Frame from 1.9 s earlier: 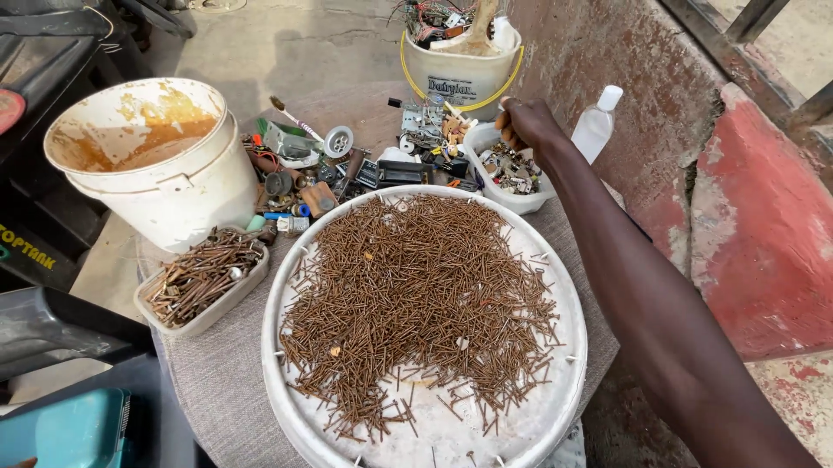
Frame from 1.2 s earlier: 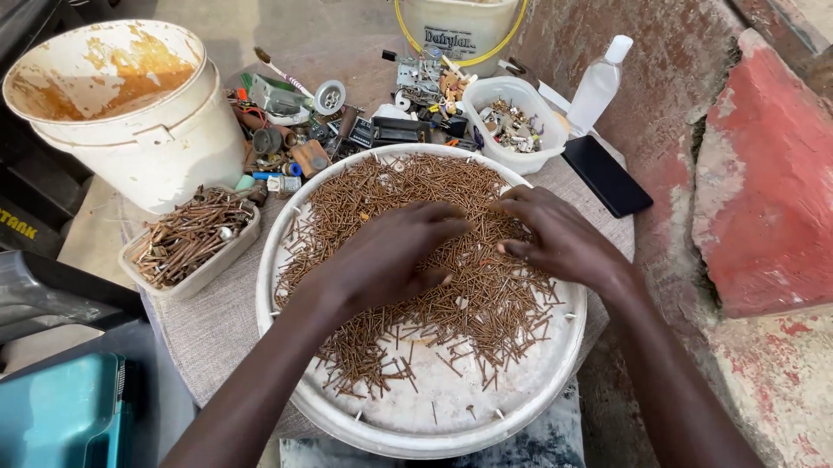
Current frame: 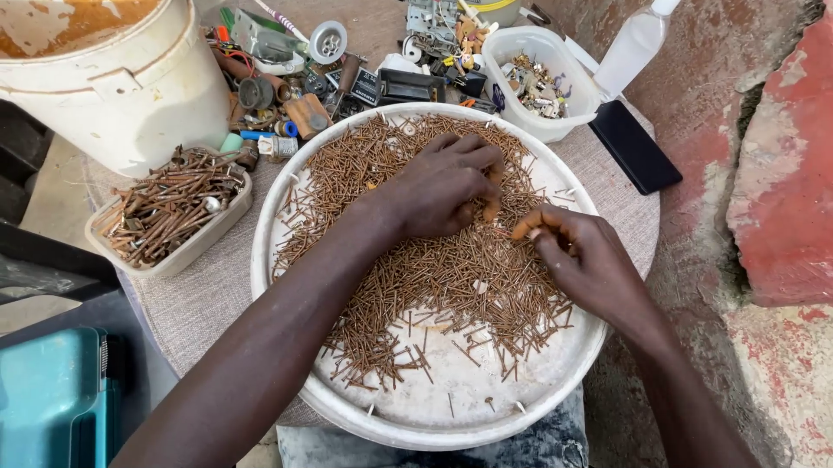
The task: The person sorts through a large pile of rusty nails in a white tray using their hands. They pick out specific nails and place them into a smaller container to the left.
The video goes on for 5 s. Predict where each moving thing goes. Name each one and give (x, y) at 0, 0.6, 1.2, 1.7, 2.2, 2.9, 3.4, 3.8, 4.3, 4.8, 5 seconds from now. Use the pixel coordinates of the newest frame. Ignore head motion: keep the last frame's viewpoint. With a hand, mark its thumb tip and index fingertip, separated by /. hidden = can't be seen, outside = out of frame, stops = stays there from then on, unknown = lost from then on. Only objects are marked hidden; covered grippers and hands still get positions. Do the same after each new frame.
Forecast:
left hand: (470, 208)/(483, 217) (484, 231)/(499, 234) (505, 216)/(503, 223) (514, 199)/(509, 211) (516, 181)/(510, 197) (469, 218)/(499, 181) (437, 172)/(450, 154) (457, 203)/(485, 153) (413, 192)/(461, 155) stops
right hand: (539, 239)/(517, 237) (527, 249)/(515, 243) (547, 232)/(538, 234) (551, 217)/(538, 222) (526, 193)/(509, 215) (522, 225)/(507, 201) (513, 221)/(500, 199) (492, 247)/(460, 224) (479, 235)/(457, 221) (476, 237)/(456, 224) (507, 238)/(492, 224)

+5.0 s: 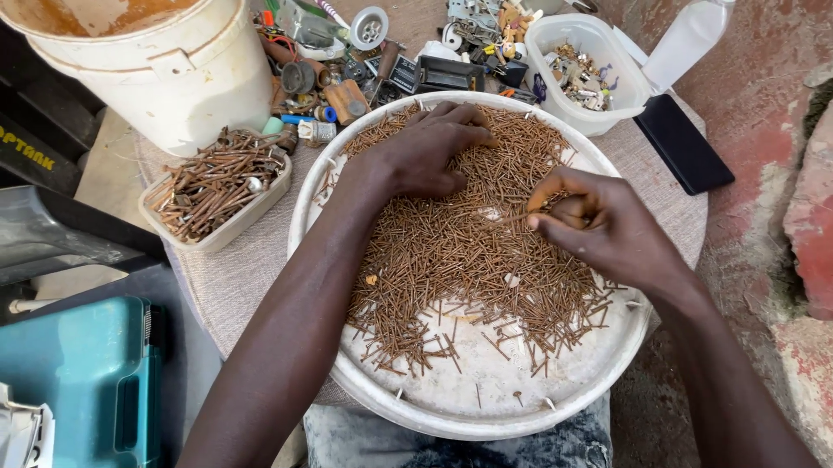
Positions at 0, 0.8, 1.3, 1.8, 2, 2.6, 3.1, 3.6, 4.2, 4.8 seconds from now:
pile of small rusty nails: (456, 239) (456, 239) (456, 239) (456, 239) (456, 239) (458, 219) (462, 217) (453, 213) (473, 216) (457, 213)
long rusty nail: hidden (100, 132) (151, 142) (148, 156) (168, 160) stops
left hand: (452, 181)/(495, 148) (94, 154)/(94, 155) (124, 162)/(140, 154) (124, 174)/(144, 159) (106, 170)/(126, 148) (192, 213)/(217, 194) (365, 310)/(378, 273) (488, 339)/(523, 276) (383, 259)/(390, 256) (452, 287)/(436, 284)
right hand: (543, 231)/(528, 216) (516, 213)/(499, 202) (513, 224)/(495, 222) (503, 229)/(489, 235) (503, 227)/(492, 233) (423, 295)/(418, 262) (495, 309)/(478, 276) (541, 319)/(532, 256) (542, 303)/(529, 258) (506, 276)/(494, 261)

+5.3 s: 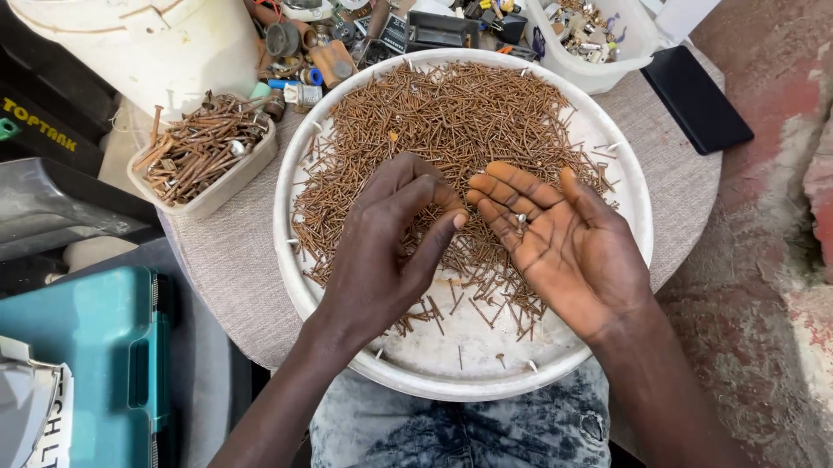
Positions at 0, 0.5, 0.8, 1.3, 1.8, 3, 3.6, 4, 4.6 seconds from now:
pile of small rusty nails: (449, 162) (449, 162) (449, 162) (449, 162) (449, 162) (446, 194) (448, 191) stops
left hand: (461, 213)/(456, 216) (465, 218)/(460, 225) (399, 260)/(400, 266) (378, 251)/(380, 269) (308, 203)/(332, 223) outside/(407, 31) outside/(429, 27) outside/(433, 28) outside/(438, 27)
right hand: (563, 167)/(501, 165) (557, 201)/(539, 155) (407, 184)/(410, 223) (203, 94)/(189, 106) (316, 190)/(307, 187) (515, 259)/(510, 206) (529, 220)/(517, 184) (481, 262)/(482, 213) (532, 282)/(501, 257)

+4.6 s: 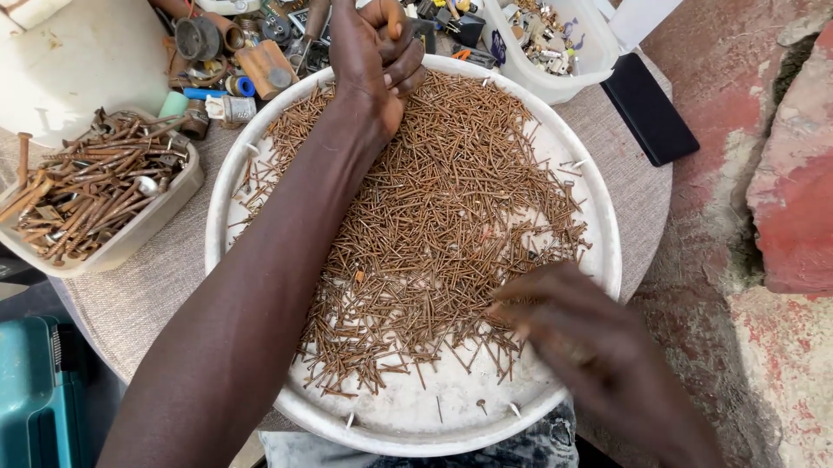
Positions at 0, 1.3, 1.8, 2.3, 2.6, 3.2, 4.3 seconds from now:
right hand: (524, 338)/(488, 309) outside (597, 239)/(596, 220) (553, 196)/(552, 167) (552, 219)/(553, 223) (557, 213)/(551, 198) (556, 206)/(546, 209)

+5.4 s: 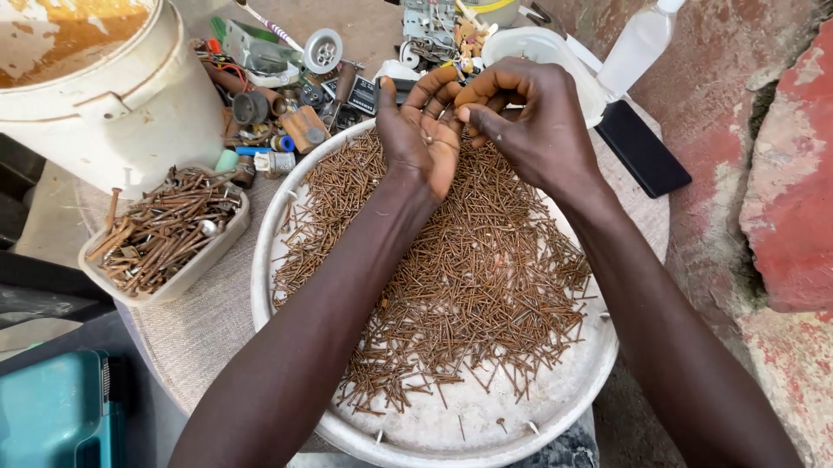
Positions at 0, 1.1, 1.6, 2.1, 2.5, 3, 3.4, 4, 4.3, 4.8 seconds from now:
left hand: (380, 81)/(441, 74) (455, 106)/(468, 44) (424, 74)/(475, 47) (414, 74)/(462, 73) (421, 79)/(446, 113) (421, 82)/(454, 104) (380, 79)/(431, 70) (402, 72)/(432, 110) stops
right hand: (455, 110)/(458, 107) (547, 238)/(541, 244) (474, 128)/(478, 129) (531, 231)/(524, 217) (565, 234)/(558, 230) (539, 178)/(545, 179) (443, 118)/(443, 110) (535, 244)/(521, 217) (571, 263)/(537, 265) (526, 255)/(522, 258)

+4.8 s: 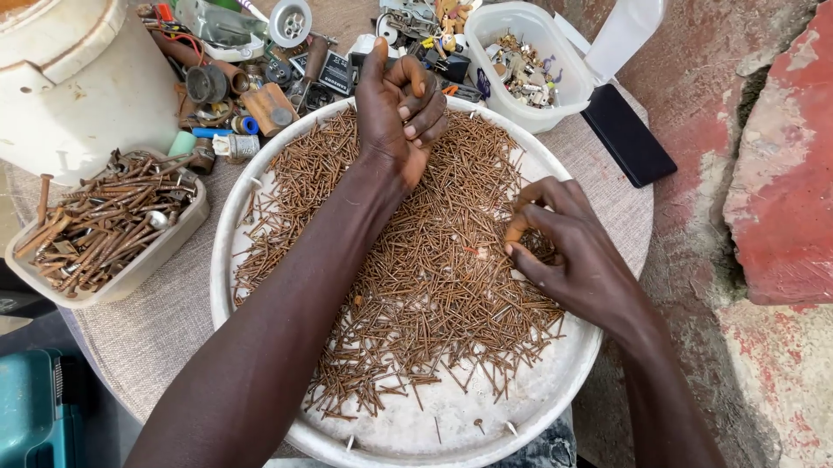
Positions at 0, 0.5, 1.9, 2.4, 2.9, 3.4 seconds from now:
left hand: (385, 42)/(421, 93) (386, 46)/(423, 95) (386, 45)/(424, 95) (388, 45)/(424, 95) (393, 50)/(429, 95) (371, 54)/(451, 46)
right hand: (514, 251)/(510, 253) (519, 212)/(514, 202) (500, 202)/(498, 198) (503, 202)/(503, 192) (510, 187)/(504, 180) (454, 105)/(447, 98)

